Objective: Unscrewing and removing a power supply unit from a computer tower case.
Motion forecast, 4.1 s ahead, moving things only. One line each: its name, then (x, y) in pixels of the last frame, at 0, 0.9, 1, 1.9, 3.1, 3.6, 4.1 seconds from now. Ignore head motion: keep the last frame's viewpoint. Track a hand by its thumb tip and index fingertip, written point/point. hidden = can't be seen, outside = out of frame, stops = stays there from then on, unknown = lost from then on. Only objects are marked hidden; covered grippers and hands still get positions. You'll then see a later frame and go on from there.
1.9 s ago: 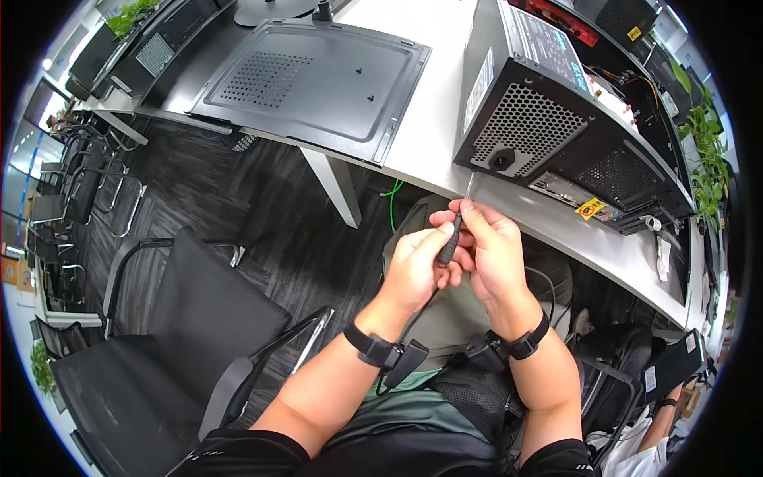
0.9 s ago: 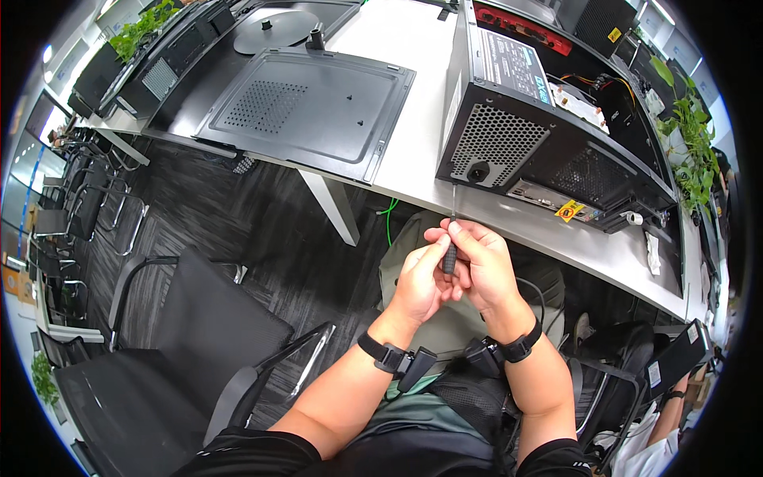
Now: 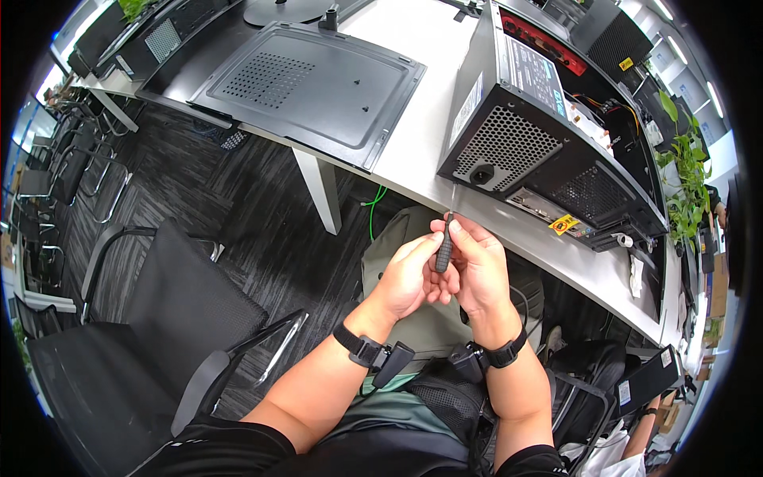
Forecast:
black-handled screwdriver: (446, 241) (441, 238) (442, 239) (440, 237) (432, 232) (419, 223) (425, 219)
left hand: (432, 232)/(453, 251) (448, 242)/(450, 265) (439, 236)/(451, 264) (431, 233)/(444, 245) (419, 224)/(433, 238) (404, 215)/(424, 227) (409, 214)/(428, 227)
right hand: (456, 222)/(442, 216) (444, 214)/(427, 226) (453, 211)/(434, 217) (444, 214)/(429, 224) (448, 215)/(429, 218) (469, 205)/(473, 197) (460, 194)/(462, 190)

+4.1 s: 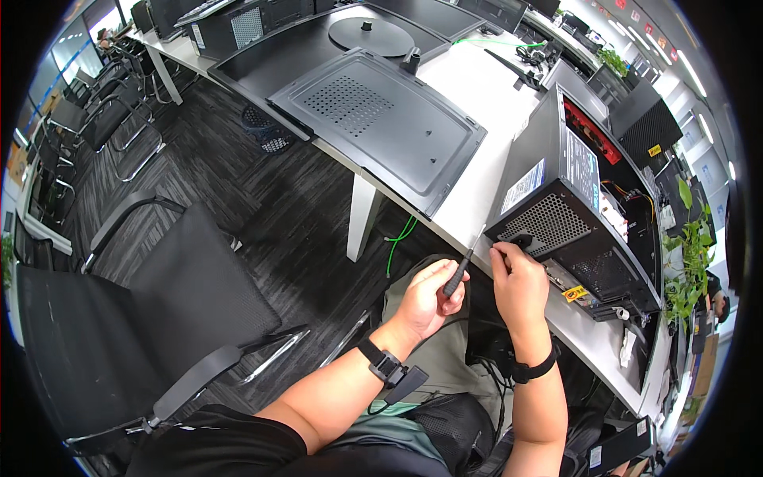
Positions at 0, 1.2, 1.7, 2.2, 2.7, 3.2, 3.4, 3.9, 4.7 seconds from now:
black-handled screwdriver: (461, 268) (456, 271) (494, 292) (491, 305) (494, 296) (494, 296) (495, 296) (500, 298) (503, 298)
small black screw: (491, 247) (433, 166) (428, 184) stops
left hand: (448, 261)/(462, 275) (447, 258)/(456, 268) (485, 288)/(492, 301) (484, 301)/(494, 315) (484, 294)/(495, 309) (484, 292)/(495, 310) (486, 293)/(493, 312) (488, 293)/(496, 313) (495, 299)/(497, 317)
right hand: (495, 253)/(497, 249) (435, 172)/(442, 168) (506, 283)/(504, 281) (503, 287)/(492, 289) (506, 281)/(494, 284) (507, 279)/(495, 286) (506, 281)/(492, 293) (505, 290)/(491, 296) (509, 290)/(492, 293)

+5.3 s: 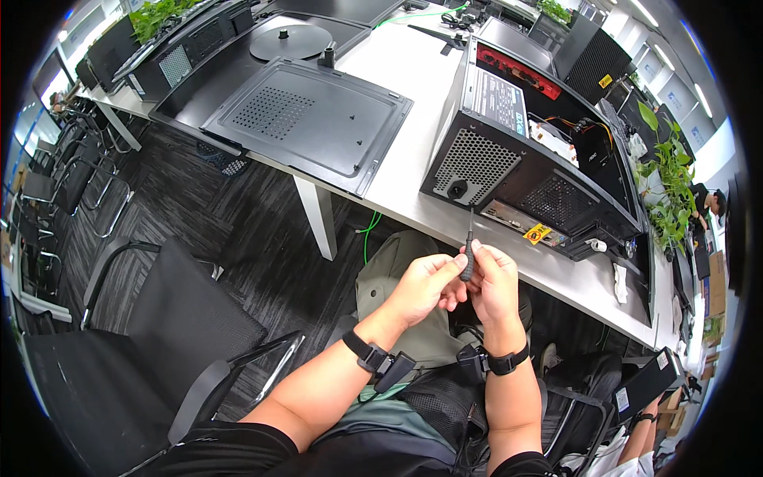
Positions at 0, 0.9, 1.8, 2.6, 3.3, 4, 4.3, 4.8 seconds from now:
black-handled screwdriver: (469, 253) (462, 248) (462, 242) (487, 284) (481, 290) (475, 291) (473, 291) (469, 288)
open black computer tower case: (534, 143) (534, 143) (534, 143) (534, 153) (534, 161) stops
left hand: (460, 257)/(465, 277) (451, 250)/(465, 268) (449, 250)/(465, 254) (481, 286)/(496, 293) (475, 294)/(494, 302) (473, 300)/(474, 311) (471, 296)/(480, 307) (474, 299)/(468, 311)
right hand: (476, 241)/(462, 250) (484, 247)/(477, 244) (536, 160)/(546, 143) (556, 196)/(562, 182) (490, 267)/(470, 270) (483, 263)/(467, 271) (478, 261)/(465, 271) (475, 264)/(459, 280)

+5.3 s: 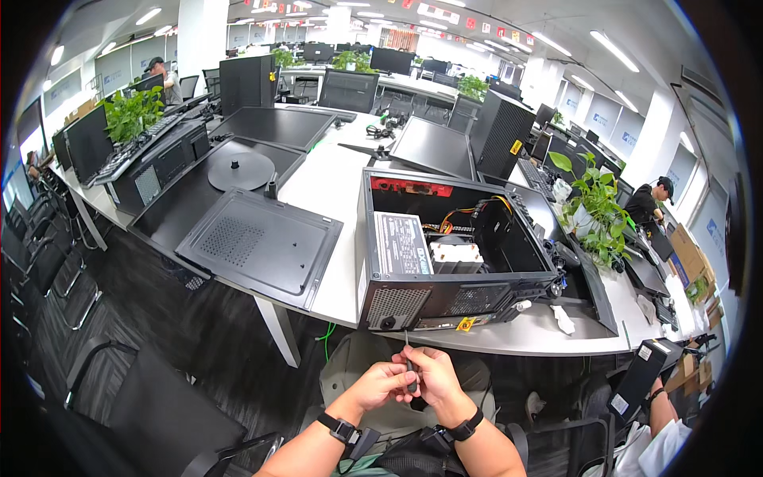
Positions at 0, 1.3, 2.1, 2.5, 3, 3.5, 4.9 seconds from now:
left hand: (411, 372)/(416, 384) (412, 373)/(417, 380) (416, 373)/(416, 379) (414, 371)/(419, 379) (407, 367)/(418, 375) (411, 371)/(417, 380) (398, 360)/(418, 368)
right hand: (410, 345)/(402, 358) (409, 340)/(403, 353) (410, 340)/(404, 350) (410, 339)/(404, 350) (413, 341)/(402, 349) (412, 338)/(404, 346) (410, 333)/(400, 340)

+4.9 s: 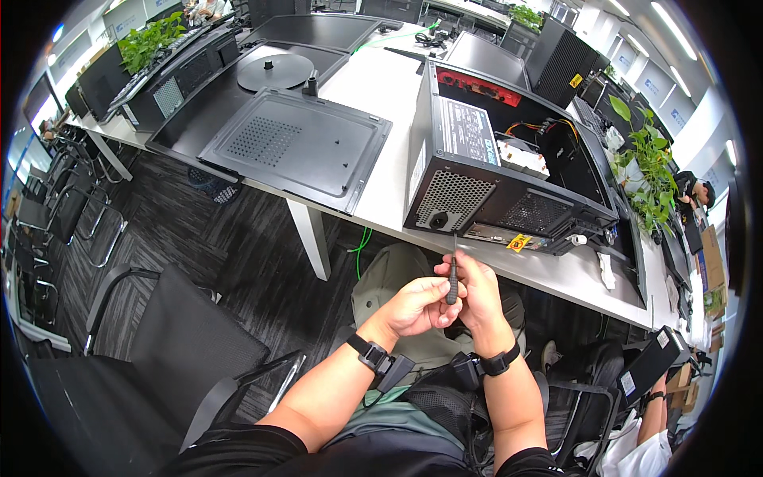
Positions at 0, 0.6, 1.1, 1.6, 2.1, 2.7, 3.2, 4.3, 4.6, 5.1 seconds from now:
left hand: (444, 280)/(463, 293) (456, 283)/(453, 296) (454, 283)/(454, 296) (454, 280)/(449, 295) (460, 280)/(459, 294) (458, 280)/(469, 288) (456, 279)/(461, 281) stops
right hand: (459, 251)/(446, 258) (458, 252)/(446, 260) (455, 255)/(444, 263) (500, 240)/(537, 190) (490, 181)/(522, 170) stops

